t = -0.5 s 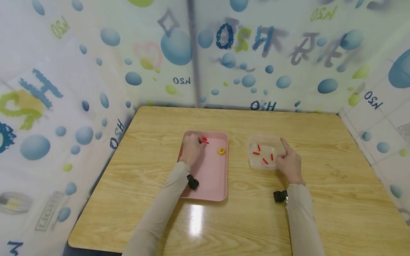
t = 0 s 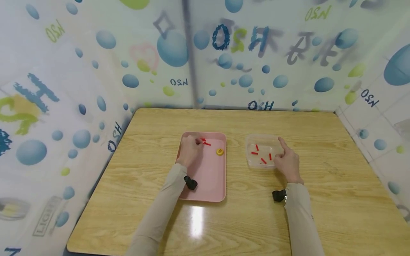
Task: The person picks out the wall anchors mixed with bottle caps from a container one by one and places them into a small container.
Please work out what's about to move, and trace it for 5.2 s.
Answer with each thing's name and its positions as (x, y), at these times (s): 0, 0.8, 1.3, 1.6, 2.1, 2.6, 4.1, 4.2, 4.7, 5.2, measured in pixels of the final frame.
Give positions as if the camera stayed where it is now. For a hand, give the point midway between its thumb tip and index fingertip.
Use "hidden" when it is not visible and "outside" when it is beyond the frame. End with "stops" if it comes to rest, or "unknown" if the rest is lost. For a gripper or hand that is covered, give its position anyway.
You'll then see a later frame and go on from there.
red wall anchor: (203, 141) (209, 140) (214, 137) (218, 135) (231, 136) (244, 140) (255, 154) stops
left hand: (199, 143) (204, 139) (208, 137) (213, 135) (226, 137) (239, 138) (260, 147) (258, 146) (236, 137) (215, 136)

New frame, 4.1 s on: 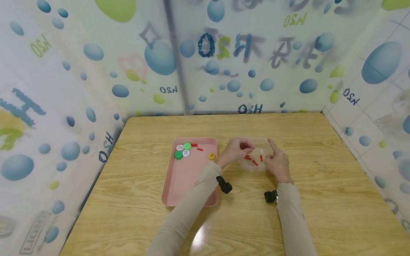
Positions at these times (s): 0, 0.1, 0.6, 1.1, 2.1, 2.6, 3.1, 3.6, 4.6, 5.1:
red wall anchor: (200, 149) (200, 149) (200, 149) (200, 149) (200, 149) (201, 149) (203, 144) (201, 144) (217, 142) (227, 143)
left hand: (250, 149) (248, 148) (225, 140) (205, 140) (197, 149) (197, 149) (200, 145) (198, 144) (212, 141) (221, 141)

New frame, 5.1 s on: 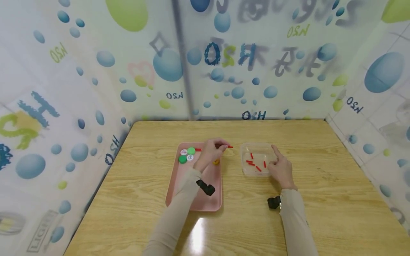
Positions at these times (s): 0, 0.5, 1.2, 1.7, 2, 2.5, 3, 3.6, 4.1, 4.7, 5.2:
red wall anchor: (231, 147) (241, 149) (252, 153) (259, 154) stops
left hand: (225, 146) (237, 148) (248, 151) (248, 151) (238, 146) (218, 140) (203, 140) (196, 148) (197, 152) (197, 155) (198, 147)

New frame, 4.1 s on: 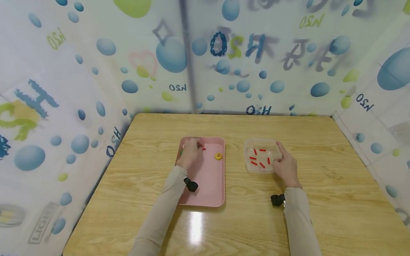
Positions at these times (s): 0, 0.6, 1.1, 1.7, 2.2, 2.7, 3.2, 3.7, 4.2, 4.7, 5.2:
red wall anchor: (204, 149) (204, 150) (204, 142) (208, 139) (224, 139) (245, 144) (258, 149) (262, 160) stops
left hand: (200, 147) (200, 150) (202, 142) (205, 141) (220, 141) (241, 144) (256, 149) (254, 148) (233, 140) (211, 137) (203, 139)

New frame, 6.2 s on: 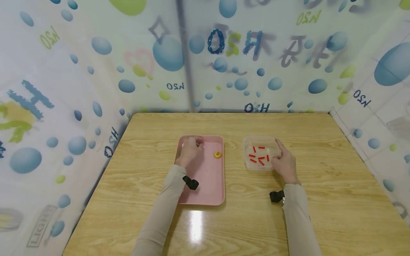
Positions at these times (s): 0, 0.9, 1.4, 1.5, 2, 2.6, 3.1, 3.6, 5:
red wall anchor: (201, 145) (204, 147) (205, 149) (205, 148) (207, 144) (210, 142) (211, 139) (216, 139) (242, 141)
left hand: (201, 143) (200, 145) (201, 148) (202, 148) (204, 144) (206, 143) (207, 139) (212, 138) (238, 141)

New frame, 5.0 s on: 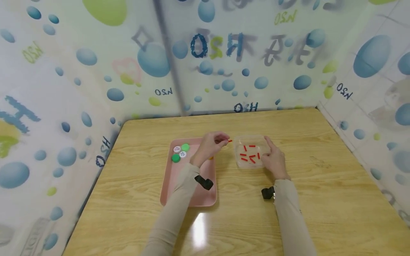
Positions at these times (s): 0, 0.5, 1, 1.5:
red wall anchor: (230, 141) (239, 141) (246, 141) (252, 152)
left hand: (226, 141) (235, 140) (242, 140) (247, 143)

